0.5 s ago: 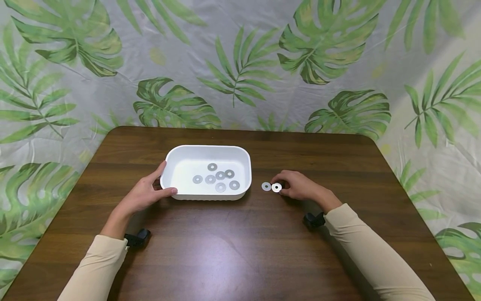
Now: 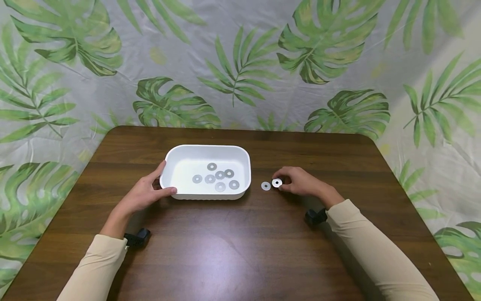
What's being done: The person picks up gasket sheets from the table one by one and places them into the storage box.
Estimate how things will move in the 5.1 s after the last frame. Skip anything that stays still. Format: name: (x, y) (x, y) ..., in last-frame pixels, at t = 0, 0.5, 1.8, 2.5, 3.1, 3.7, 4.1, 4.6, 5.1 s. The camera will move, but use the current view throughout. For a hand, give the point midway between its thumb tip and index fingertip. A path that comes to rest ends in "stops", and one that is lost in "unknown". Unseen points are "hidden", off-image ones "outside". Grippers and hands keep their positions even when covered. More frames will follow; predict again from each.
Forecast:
shiny round metal gasket washer: (277, 182) (270, 172) (223, 160) (206, 170) (207, 172) (216, 191) stops
right hand: (278, 183) (273, 173) (226, 161) (209, 173) (211, 175) (217, 164) (248, 155) (273, 160) (277, 166)

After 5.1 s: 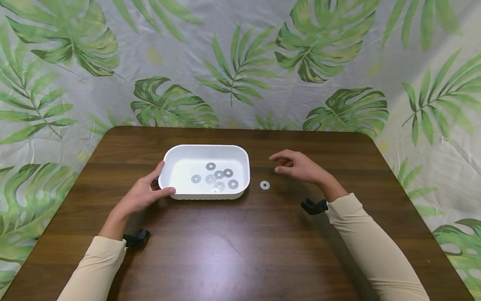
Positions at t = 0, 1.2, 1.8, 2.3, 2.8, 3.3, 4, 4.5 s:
round metal gasket washer: (265, 185) (265, 185) (266, 184) (265, 183) (265, 181) (259, 163) (232, 147) (211, 153)
right hand: (276, 165) (267, 184) (268, 184) (268, 183) (268, 182) (261, 164) (234, 148) (211, 155)

